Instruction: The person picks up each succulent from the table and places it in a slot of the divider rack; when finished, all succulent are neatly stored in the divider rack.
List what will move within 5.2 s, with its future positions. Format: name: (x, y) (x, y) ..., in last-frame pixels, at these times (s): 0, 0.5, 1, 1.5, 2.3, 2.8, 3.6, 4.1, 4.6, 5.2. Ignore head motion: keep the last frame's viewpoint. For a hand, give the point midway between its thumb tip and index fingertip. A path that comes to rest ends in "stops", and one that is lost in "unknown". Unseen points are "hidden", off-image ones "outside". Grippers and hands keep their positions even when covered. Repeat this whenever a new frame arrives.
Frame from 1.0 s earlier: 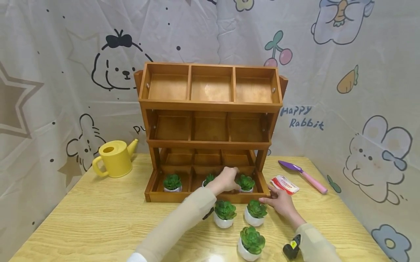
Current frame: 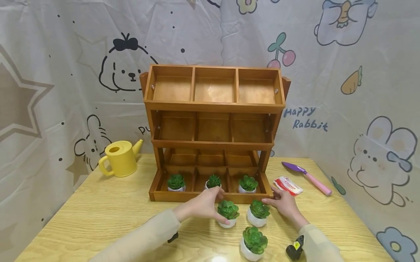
green succulent in white pot: (228, 214) (227, 214) (228, 214) (227, 214) (225, 212) (217, 204) (195, 182) (188, 168) (176, 153) (168, 137)
left hand: (227, 205) (225, 211) (227, 214) (226, 214) (225, 213) (217, 205) (197, 183) (189, 169) (178, 154) (170, 138)

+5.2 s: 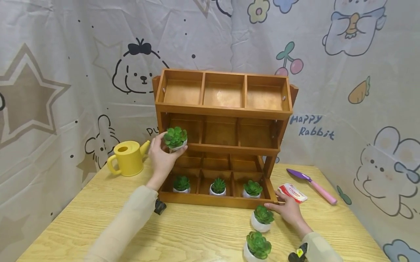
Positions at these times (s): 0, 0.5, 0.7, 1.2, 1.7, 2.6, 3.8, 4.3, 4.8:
green succulent in white pot: (176, 139) (178, 132) (179, 129) (180, 129) (182, 129) stops
left hand: (178, 140) (180, 133) (181, 131) (182, 130) (184, 131) (184, 134) (185, 135) (184, 134) (183, 129)

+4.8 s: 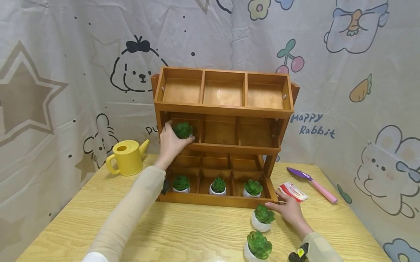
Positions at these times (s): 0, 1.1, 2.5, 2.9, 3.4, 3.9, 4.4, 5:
left hand: (183, 128) (235, 190) (255, 242) (256, 244) (256, 245) (255, 246) (255, 246) (252, 241)

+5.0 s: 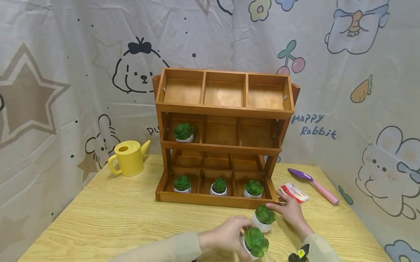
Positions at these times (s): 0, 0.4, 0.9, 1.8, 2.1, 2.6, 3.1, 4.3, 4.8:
green succulent in white pot: (255, 243) (251, 228) (244, 200) (229, 167) (226, 161) (224, 150) (224, 141) (222, 133) (223, 133)
left hand: (253, 241) (250, 227) (244, 200) (230, 167) (228, 160) (225, 150) (223, 140) (221, 133) (222, 133)

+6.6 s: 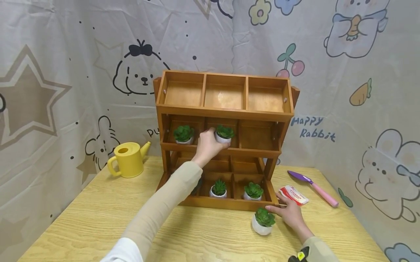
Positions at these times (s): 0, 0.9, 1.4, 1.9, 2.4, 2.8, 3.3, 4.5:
left hand: (223, 138) (223, 139) (223, 139) (223, 140) (223, 140) (222, 134) (232, 147) (260, 216)

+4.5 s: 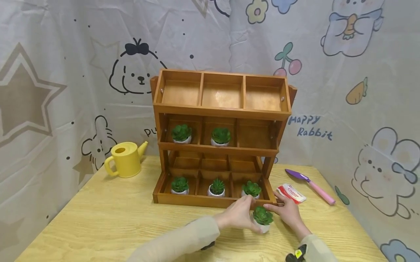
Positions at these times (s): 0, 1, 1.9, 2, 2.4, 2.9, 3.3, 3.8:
green succulent in white pot: (262, 219) (262, 219) (262, 218) (262, 217) (262, 210) (261, 195) (260, 178) (261, 157)
left hand: (258, 214) (261, 219) (261, 218) (261, 217) (262, 210) (262, 195) (260, 177) (261, 156)

